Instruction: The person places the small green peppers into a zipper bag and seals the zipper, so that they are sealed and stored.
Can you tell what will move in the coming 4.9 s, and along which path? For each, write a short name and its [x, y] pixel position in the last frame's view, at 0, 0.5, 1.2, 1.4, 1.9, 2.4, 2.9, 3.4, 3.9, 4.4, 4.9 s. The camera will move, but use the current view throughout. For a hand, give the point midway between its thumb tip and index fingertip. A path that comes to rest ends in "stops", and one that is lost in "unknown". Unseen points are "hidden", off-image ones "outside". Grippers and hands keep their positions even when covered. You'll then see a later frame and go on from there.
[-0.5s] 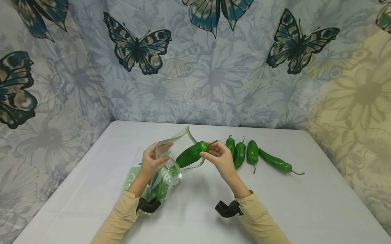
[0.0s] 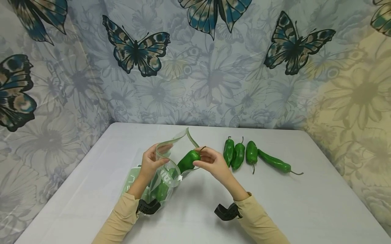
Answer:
thick green pepper: [186, 162] [183, 167] [181, 170] [182, 170] [182, 172] [178, 176] [175, 174] [175, 173] stops
right hand: [200, 157] [195, 163] [194, 167] [194, 166] [196, 167] [194, 165] [191, 160] [190, 157] [195, 156] [217, 153] [244, 156]

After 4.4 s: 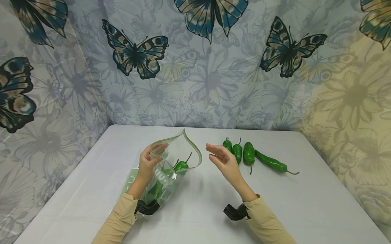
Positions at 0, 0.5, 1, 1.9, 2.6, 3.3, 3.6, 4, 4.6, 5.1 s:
right hand: [215, 153] [241, 155] [254, 150] [271, 149] [283, 151] [288, 153] [294, 154] [292, 157] [292, 161] [287, 164]

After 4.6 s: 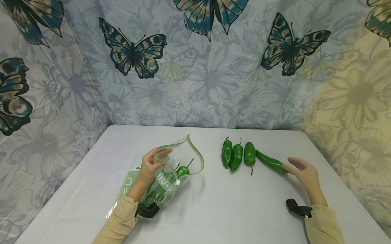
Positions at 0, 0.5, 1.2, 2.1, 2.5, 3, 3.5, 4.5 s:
right hand: [293, 162] [289, 165] [288, 167] [290, 165] [291, 162] [293, 159] [294, 155] [293, 153]

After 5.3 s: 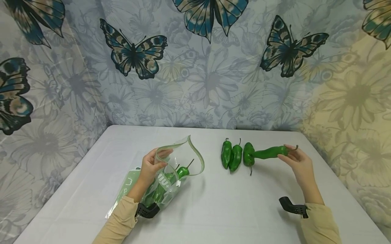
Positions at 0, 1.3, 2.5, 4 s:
long green pepper: [270, 152] [264, 149] [253, 146] [228, 150]
right hand: [289, 152] [284, 151] [271, 146] [248, 149]

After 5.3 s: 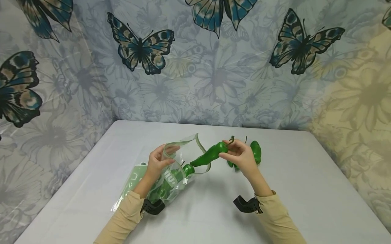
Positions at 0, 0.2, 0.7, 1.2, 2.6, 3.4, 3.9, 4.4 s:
long green pepper: [209, 155] [206, 157] [203, 159] [200, 160] [192, 168] [184, 172] [180, 174] [177, 178]
right hand: [229, 153] [227, 154] [223, 156] [217, 156] [210, 163] [200, 165] [195, 166] [192, 168]

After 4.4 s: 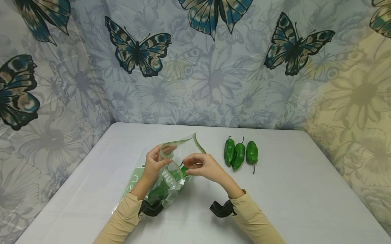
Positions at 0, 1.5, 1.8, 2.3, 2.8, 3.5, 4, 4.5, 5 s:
right hand: [190, 168] [227, 142] [238, 141] [250, 142] [255, 141] [259, 144] [260, 147] [260, 152] [259, 156]

